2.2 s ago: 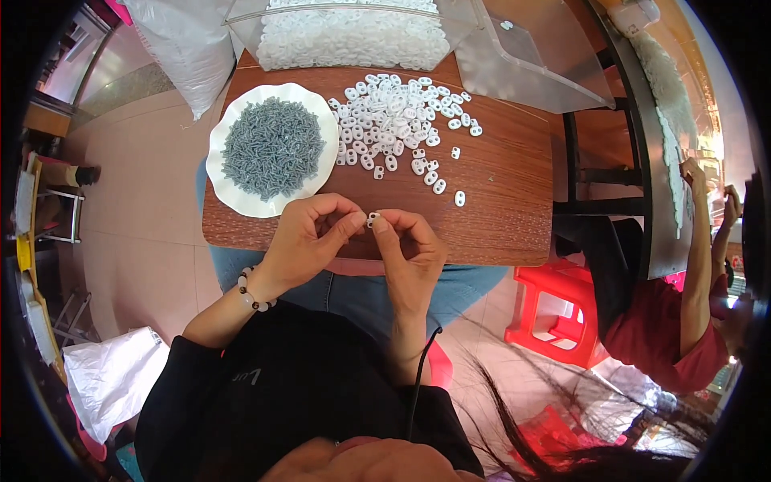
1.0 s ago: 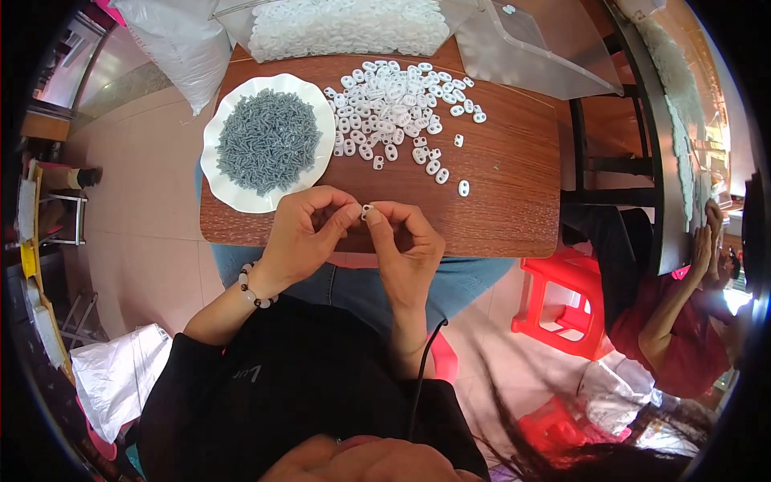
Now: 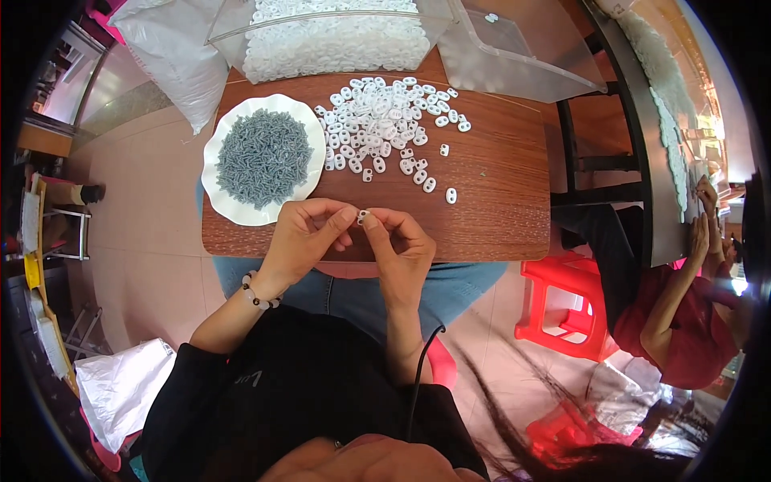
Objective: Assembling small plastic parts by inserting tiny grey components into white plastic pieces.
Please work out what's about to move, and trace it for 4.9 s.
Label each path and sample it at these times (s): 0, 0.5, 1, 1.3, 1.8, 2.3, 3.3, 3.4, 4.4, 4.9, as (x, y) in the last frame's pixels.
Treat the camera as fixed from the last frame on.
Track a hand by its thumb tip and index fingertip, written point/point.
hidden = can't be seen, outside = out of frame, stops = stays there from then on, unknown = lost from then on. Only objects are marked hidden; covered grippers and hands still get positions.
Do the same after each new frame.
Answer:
small white two-hole plastic insert: (363, 217) (368, 217) (370, 211) (372, 212) (368, 213) (380, 208) (398, 194) (398, 195) (456, 208) (448, 205)
tiny grey spring: hidden hidden (362, 213) (362, 211) hidden hidden (387, 191) (389, 192) (447, 203) (440, 200)
left hand: (349, 212)/(358, 215) (357, 215)/(363, 220) (355, 209)/(363, 221) (349, 209)/(359, 216) (356, 208)/(363, 213) (356, 204)/(371, 209) (366, 189)/(380, 193) (366, 191)/(380, 191) (406, 178)/(408, 161) (398, 180)/(398, 171)
right hand: (371, 220)/(370, 214) (375, 223)/(376, 215) (378, 214)/(378, 207) (380, 214)/(381, 207) (376, 218)/(377, 211) (388, 213)/(389, 203) (404, 200)/(404, 193) (405, 200)/(406, 194) (460, 213)/(464, 206) (454, 208)/(456, 201)

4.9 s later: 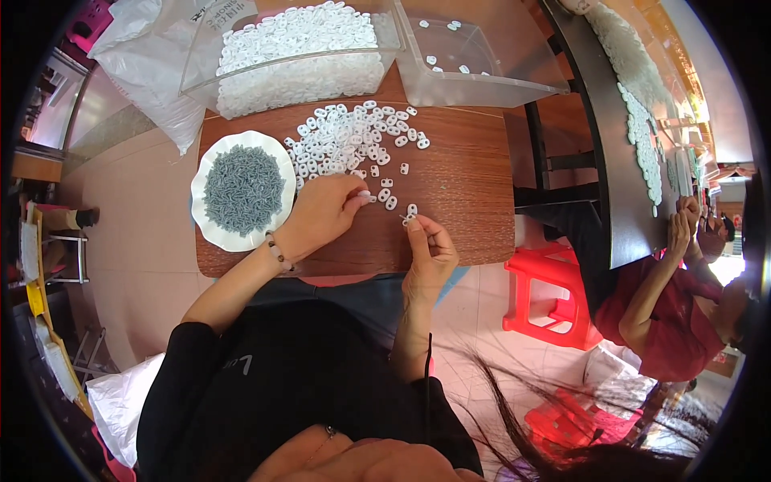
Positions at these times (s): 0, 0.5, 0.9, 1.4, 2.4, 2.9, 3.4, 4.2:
small white two-hole plastic insert: (408, 221) (404, 216) (413, 218) (408, 216) (384, 218) (383, 219) (379, 220) (364, 224)
white oval two-hole plastic shell: (364, 194) (348, 208) (365, 204) (387, 200) (346, 224) (345, 215) hidden hidden
tiny grey spring: (401, 217) (397, 214) (398, 213) (401, 212) (375, 216) (374, 218) (370, 219) hidden
left hand: (363, 201)/(362, 192) (354, 217)/(347, 205) (380, 213)/(380, 193) (385, 208)/(388, 191) (337, 220)/(351, 213) (350, 223)/(354, 210) (346, 220)/(356, 218) (355, 231)/(360, 226)
right hand: (414, 224)/(416, 217) (409, 220)/(411, 213) (418, 221)/(420, 214) (412, 221)/(414, 215) (389, 220)/(388, 214) (390, 221)/(390, 215) (386, 223)/(385, 217) (373, 226)/(367, 221)

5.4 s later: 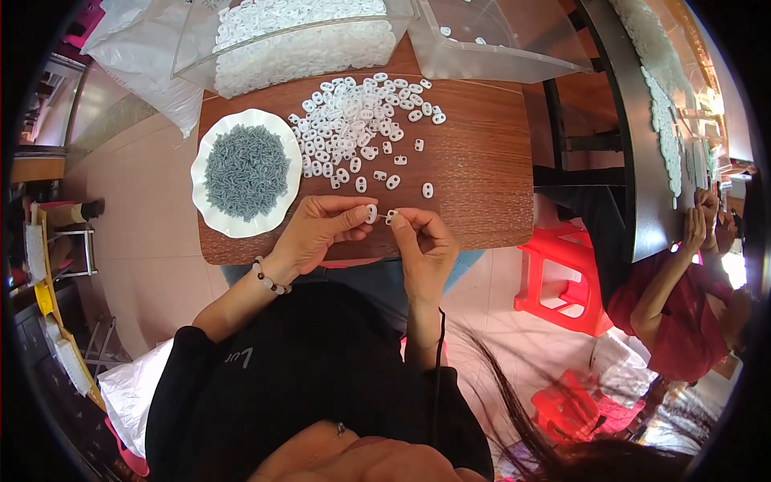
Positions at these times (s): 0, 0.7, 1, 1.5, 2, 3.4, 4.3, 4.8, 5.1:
small white two-hole plastic insert: (390, 217) (388, 217) (384, 218) (383, 227) (382, 229) (393, 244) (389, 251) (391, 258) (391, 259)
white oval two-hole plastic shell: (371, 213) (372, 214) (375, 218) (374, 227) (377, 228) (388, 242) (386, 250) (388, 258) (390, 260)
left hand: (361, 210)/(372, 203) (363, 213)/(372, 202) (369, 217)/(376, 206) (368, 225)/(375, 218) (368, 226)/(374, 223) (380, 240)/(384, 238) (382, 248)/(385, 249) (385, 256)/(386, 258) (387, 259)/(390, 259)
right hand: (398, 219)/(400, 213) (395, 220)/(397, 215) (391, 222)/(393, 216) (386, 232)/(384, 214) (389, 231)/(388, 217) (399, 247)/(377, 213) (393, 258)/(375, 223) (394, 266)/(374, 236) (395, 270)/(375, 241)

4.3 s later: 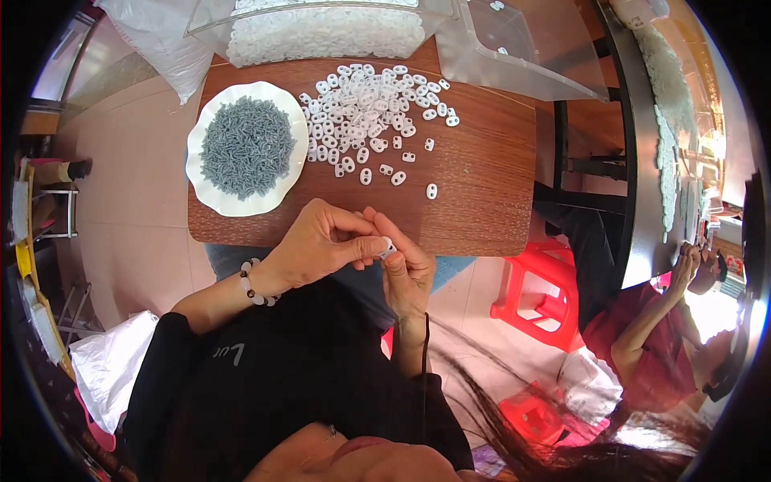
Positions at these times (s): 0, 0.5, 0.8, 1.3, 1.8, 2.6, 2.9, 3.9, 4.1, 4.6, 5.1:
small white two-hole plastic insert: (389, 248) (390, 256) (391, 257) (390, 248) (393, 237) (392, 252) (395, 273) (408, 239) (408, 244) (434, 192) (540, 159)
white oval two-hole plastic shell: (387, 247) (388, 256) (389, 257) (387, 248) (390, 237) (389, 252) (392, 273) (406, 237) (405, 243) (432, 191) (539, 157)
left hand: (384, 245)/(385, 246) (386, 254)/(386, 255) (387, 257)/(389, 257) (384, 245)/(388, 253) (388, 231)/(389, 242) (390, 249)/(391, 256) (391, 273)/(393, 278) (405, 231)/(407, 242) (404, 236)/(405, 248) (431, 186)/(430, 198) (548, 150)/(523, 161)
right hand: (394, 256)/(377, 218) (393, 265)/(374, 231) (393, 268)/(375, 237) (392, 257)/(376, 229) (396, 244)/(378, 217) (402, 264)/(375, 229) (402, 285)/(374, 252) (431, 246)/(396, 207) (426, 247)/(396, 212) (468, 234)/(460, 199) (468, 231)/(457, 210)

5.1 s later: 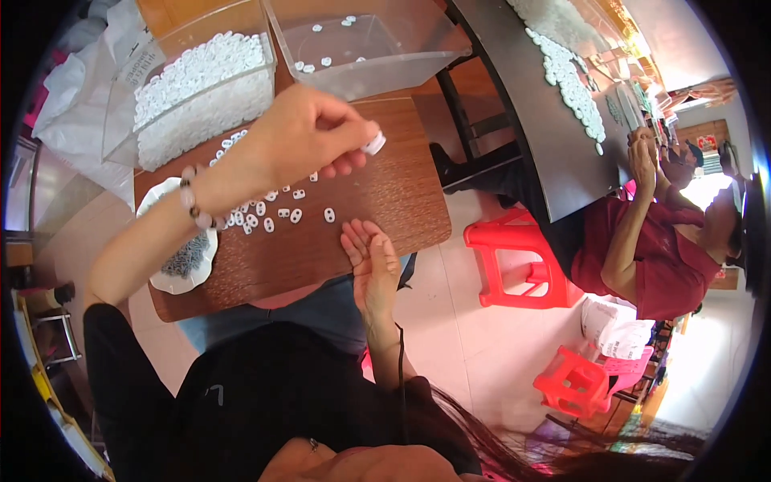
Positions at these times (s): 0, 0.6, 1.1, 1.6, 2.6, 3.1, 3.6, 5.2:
small white two-hole plastic insert: (299, 194) (299, 194) (299, 194) (303, 193) (306, 233) (304, 237) (308, 235) (290, 260)
pinch of tiny grey springs: hidden hidden hidden hidden (174, 227) (170, 222) (175, 227) (269, 258)
left hand: (375, 132)/(364, 153) (337, 60)/(318, 51) (251, 197)/(253, 187) (184, 231)/(177, 224) (173, 224)/(171, 222) (167, 219)/(172, 217) (169, 224)/(174, 214) (261, 263)/(267, 260)
right hand: (382, 238)/(366, 223) (380, 237)/(365, 226) (334, 221)/(332, 214) (306, 193)/(309, 185) (304, 235)/(309, 228) (307, 234)/(306, 227) (300, 236)/(299, 228) (275, 262)/(276, 262)

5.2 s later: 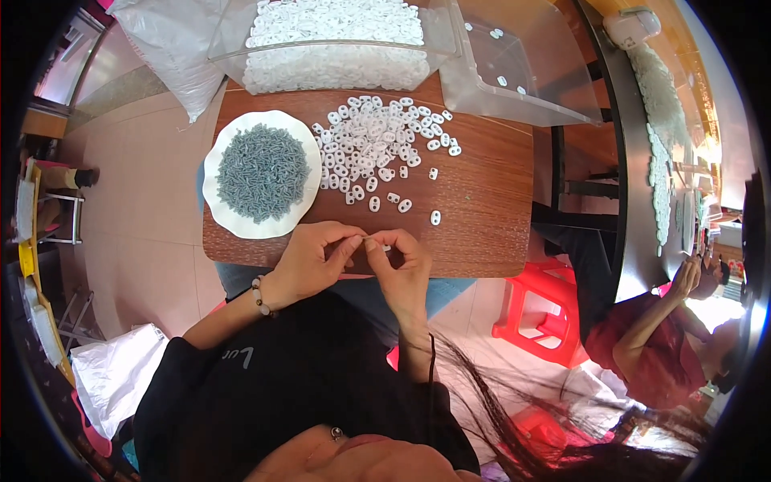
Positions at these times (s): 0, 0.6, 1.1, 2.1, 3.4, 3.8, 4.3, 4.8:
small white two-hole plastic insert: (387, 247) (398, 253) (408, 245) hidden hidden hidden hidden (409, 257)
pinch of tiny grey springs: (365, 237) (380, 241) (373, 234) hidden hidden hidden (382, 250) (391, 254)
left hand: (357, 240)/(362, 238) (376, 247)/(381, 250) (368, 242)/(366, 236) (377, 244)/(362, 266) (374, 249)/(358, 274) (378, 242)/(376, 257) (374, 241)/(375, 248) (387, 250)/(385, 252)
right hand: (370, 243)/(370, 243) (386, 250)/(389, 246) (397, 238)/(398, 238) (405, 254)/(397, 246) (384, 268)/(388, 265) (391, 259)/(397, 255) (393, 258)/(397, 250) (411, 260)/(412, 242)

